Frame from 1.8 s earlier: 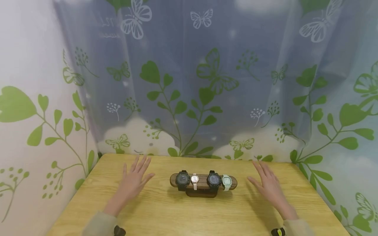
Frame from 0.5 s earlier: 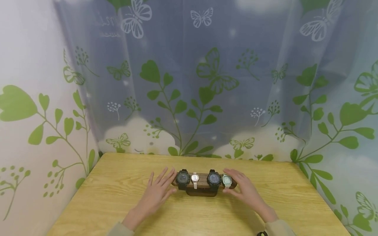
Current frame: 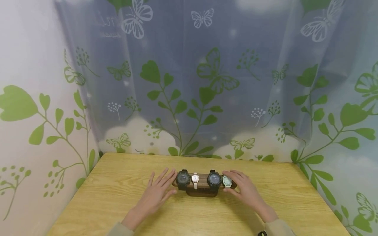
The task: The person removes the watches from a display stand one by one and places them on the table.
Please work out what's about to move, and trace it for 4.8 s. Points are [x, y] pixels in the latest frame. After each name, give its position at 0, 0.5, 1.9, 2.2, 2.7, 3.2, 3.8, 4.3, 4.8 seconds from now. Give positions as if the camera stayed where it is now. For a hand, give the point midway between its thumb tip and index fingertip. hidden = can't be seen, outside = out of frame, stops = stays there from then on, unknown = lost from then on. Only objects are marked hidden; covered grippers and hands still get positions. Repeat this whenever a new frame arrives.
mint green digital watch: [227, 181] [228, 181] [246, 190] [246, 195] [241, 199] [231, 202] [220, 204] [217, 207] [211, 212]
right hand: [222, 177] [222, 178] [240, 186] [240, 191] [235, 195] [225, 198] [215, 200] [213, 204] [208, 207]

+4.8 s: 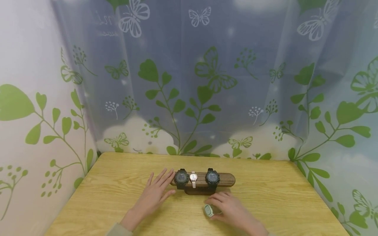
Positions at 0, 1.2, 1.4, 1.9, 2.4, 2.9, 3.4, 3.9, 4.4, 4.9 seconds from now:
black watch with bluish face: [212, 177] [212, 177] [212, 177] [212, 177] [212, 177] [212, 177] [213, 177] [219, 178] [227, 179] [238, 180]
right hand: [206, 206] [204, 207] [206, 202] [216, 190] [216, 175] [210, 175] [210, 176] [216, 176] [222, 176] [233, 177]

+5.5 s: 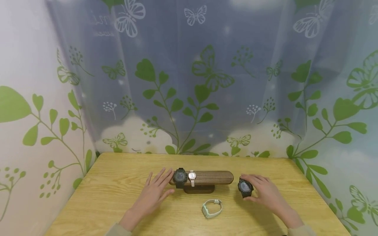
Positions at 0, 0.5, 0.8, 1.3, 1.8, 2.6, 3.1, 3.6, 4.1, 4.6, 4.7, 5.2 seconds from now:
black watch with bluish face: [245, 187] [246, 196] [244, 200] [239, 204] [235, 208] stops
right hand: [239, 184] [240, 192] [239, 197] [235, 200] [229, 205] [227, 205] [230, 190] [229, 179] stops

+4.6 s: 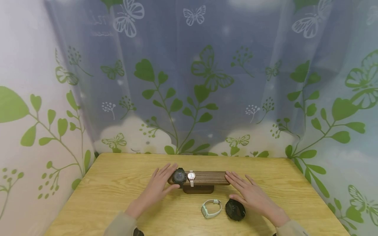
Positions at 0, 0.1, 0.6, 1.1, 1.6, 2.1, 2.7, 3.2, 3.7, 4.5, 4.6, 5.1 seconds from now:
black watch with gray face: [179, 176] [179, 176] [179, 177] [171, 177] [163, 178] [161, 183] [162, 196] [168, 201] [178, 205] [185, 209] stops
left hand: [179, 172] [180, 172] [181, 174] [173, 174] [166, 175] [164, 179] [167, 193] [172, 197] [184, 199] [191, 203] [191, 203] [190, 198]

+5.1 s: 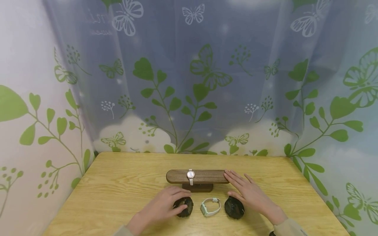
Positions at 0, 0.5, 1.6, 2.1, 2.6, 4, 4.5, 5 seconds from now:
small white and rose-gold watch: [191, 174] [191, 174] [191, 175] [189, 175] [181, 175] [159, 181] [158, 192] [159, 198]
left hand: [189, 196] [187, 181] [194, 173] [192, 173] [184, 174] [164, 177] [162, 188] [163, 194]

